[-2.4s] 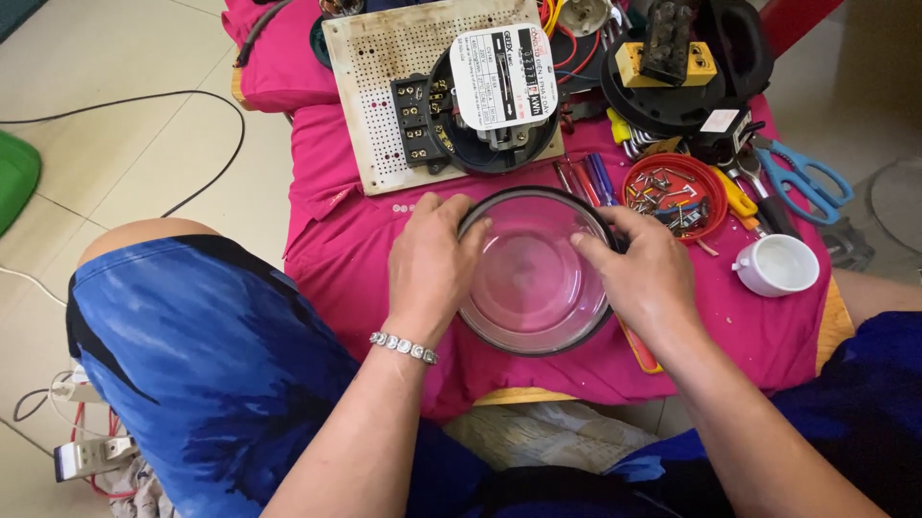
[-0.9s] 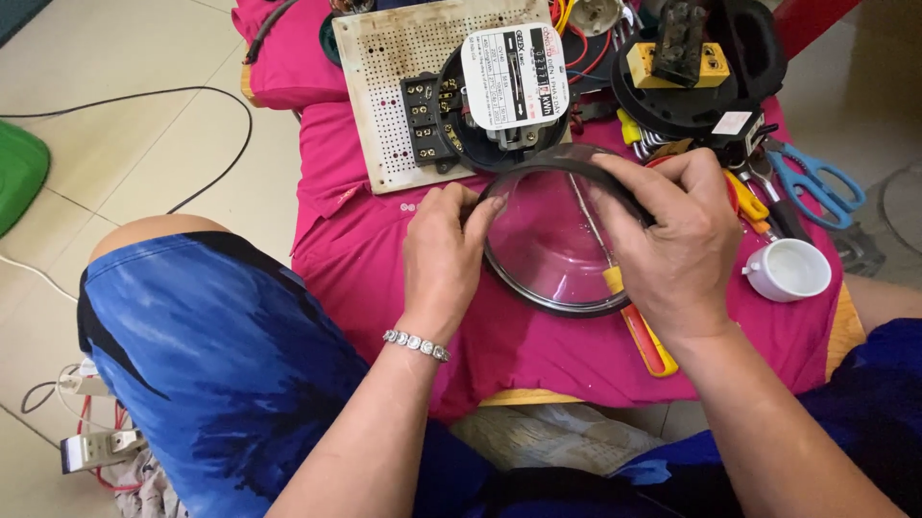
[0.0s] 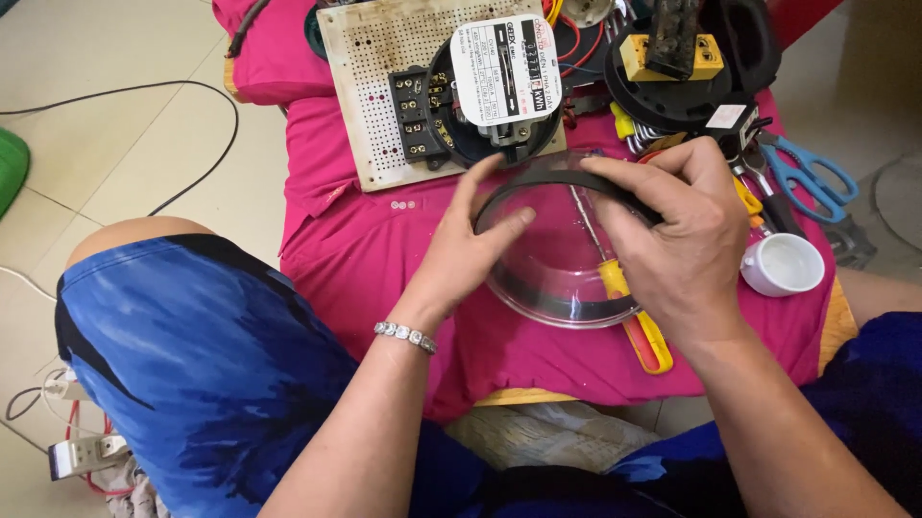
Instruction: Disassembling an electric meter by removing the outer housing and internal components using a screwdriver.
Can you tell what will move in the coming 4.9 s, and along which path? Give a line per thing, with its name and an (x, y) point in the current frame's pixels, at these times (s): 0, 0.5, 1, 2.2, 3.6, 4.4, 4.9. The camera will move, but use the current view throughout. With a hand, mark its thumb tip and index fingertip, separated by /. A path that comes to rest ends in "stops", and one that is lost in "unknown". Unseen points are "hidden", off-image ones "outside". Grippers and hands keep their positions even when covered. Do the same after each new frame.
clear glass meter cover with black ring: (565, 242) (558, 246) (436, 205) (277, 108) (302, 35) (242, 47) (255, 51)
left hand: (523, 218)/(503, 162) (496, 225)/(499, 193) (380, 211)/(391, 177) (274, 133)/(269, 157) (248, 73)/(280, 75) (234, 74)/(200, 96) (246, 65)/(205, 80)
right hand: (595, 192)/(594, 160) (577, 170)/(593, 113) (662, 110)/(626, 114) (459, 197)/(452, 188) (395, 48)/(386, 40) (370, 97)/(368, 122) (372, 104)/(359, 145)

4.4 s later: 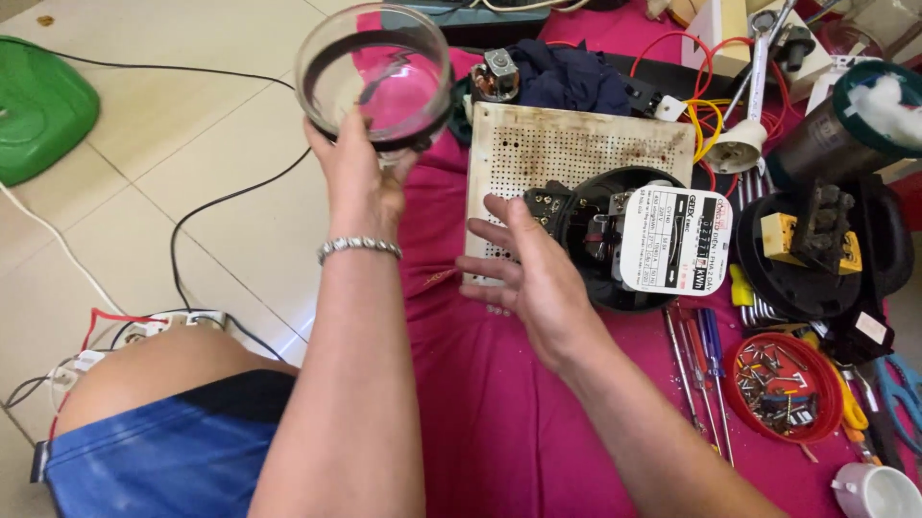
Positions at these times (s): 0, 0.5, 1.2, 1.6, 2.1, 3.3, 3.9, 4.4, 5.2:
clear glass meter cover with black ring: (375, 79) (383, 82) (378, 77) (405, 67) (401, 61) (399, 61) (401, 53) (423, 46) (431, 40)
left hand: (362, 110)/(309, 111) (373, 99)/(318, 93) (371, 99)/(319, 93) (404, 95)/(363, 97) (394, 82)/(402, 118) (393, 90)/(341, 101) (395, 142)/(365, 96) (421, 136)/(394, 93) (485, 206)/(452, 200)
right hand: (523, 206)/(489, 203) (521, 212)/(473, 225) (515, 228)/(470, 247) (507, 231)/(466, 252) (511, 232)/(470, 251) (534, 255)/(492, 279) (555, 278)/(515, 296) (552, 282)/(513, 300) (625, 325)/(619, 314)

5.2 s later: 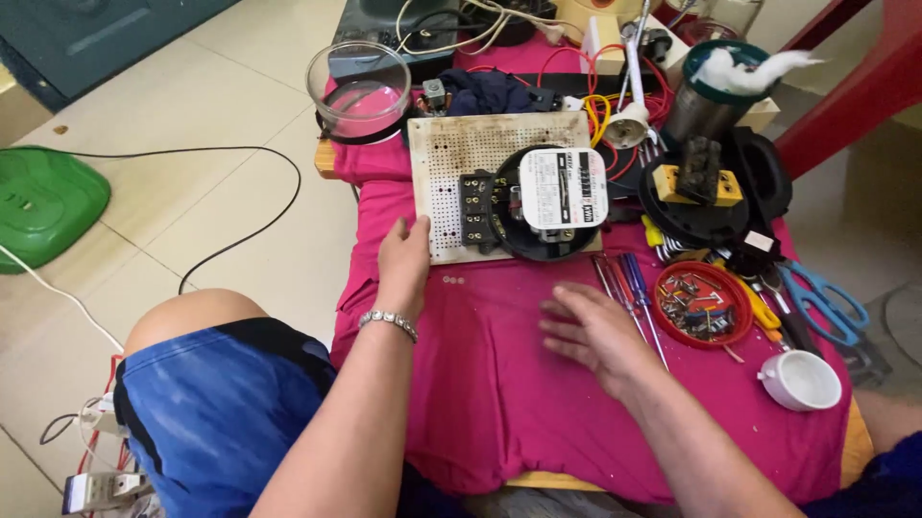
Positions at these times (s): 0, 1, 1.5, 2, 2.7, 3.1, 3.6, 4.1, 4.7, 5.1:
electric meter mounted on perforated board: (511, 191) (510, 192) (529, 192) (524, 311) (529, 307) (541, 303) (540, 308) (537, 313) (533, 304) (533, 304)
left hand: (429, 215)/(406, 219) (424, 187)/(415, 184) (441, 220)/(428, 216) (487, 401)/(494, 413) (522, 400)/(529, 408) (529, 396)/(535, 410) (534, 413)/(531, 438) (510, 323)/(502, 315) (486, 320)/(488, 309) (488, 329)/(495, 315)
right hand: (558, 288)/(561, 287) (590, 241)/(597, 236) (641, 230)/(633, 236) (616, 261)/(615, 251) (602, 235)/(601, 227) (605, 233)/(613, 231) (609, 257)/(616, 242) (604, 319)/(618, 296) (667, 368)/(674, 368) (644, 371)/(652, 369)

